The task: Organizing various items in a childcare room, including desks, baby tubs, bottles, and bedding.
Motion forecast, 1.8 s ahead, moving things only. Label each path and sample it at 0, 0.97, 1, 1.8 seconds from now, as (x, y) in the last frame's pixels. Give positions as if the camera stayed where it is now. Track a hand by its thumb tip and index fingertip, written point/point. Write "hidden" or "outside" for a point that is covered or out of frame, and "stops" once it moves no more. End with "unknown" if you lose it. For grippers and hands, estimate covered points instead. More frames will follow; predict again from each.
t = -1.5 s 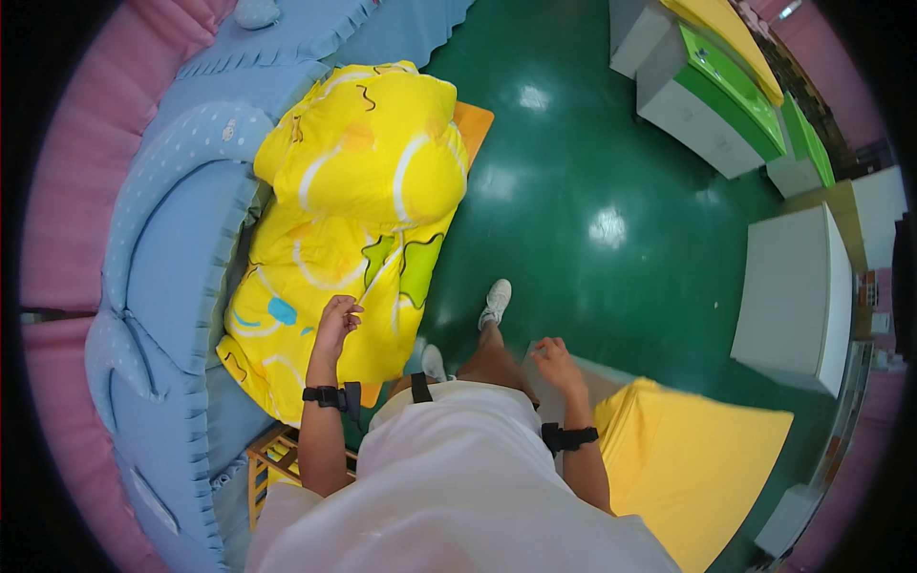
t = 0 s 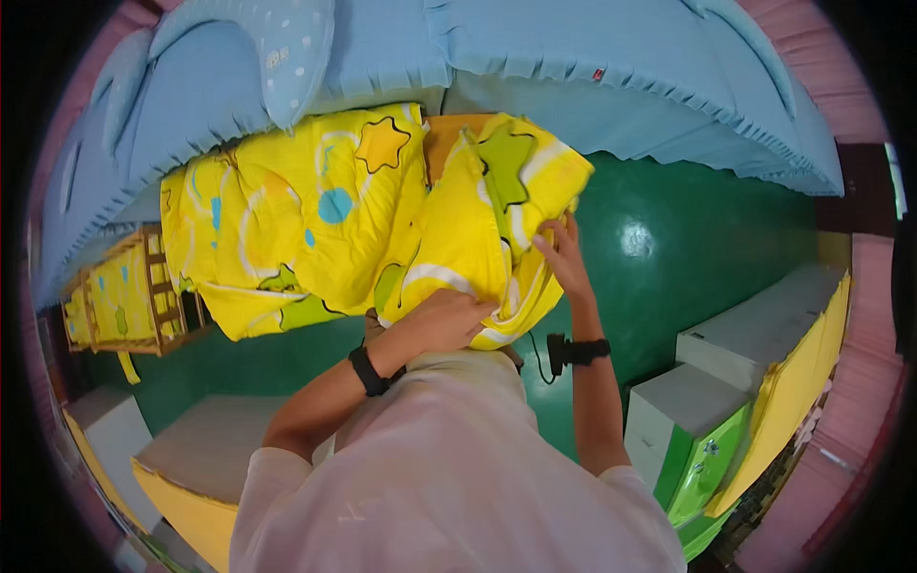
yellow patterned quilt: (484, 232) (328, 221) (327, 220) (267, 240)
left hand: (479, 323)/(490, 306) (187, 276)/(188, 276) (193, 273)/(195, 275) (276, 315)/(272, 319)
right hand: (542, 234)/(555, 209) (453, 205)/(467, 163) (444, 189)/(464, 139) (408, 212)/(410, 179)

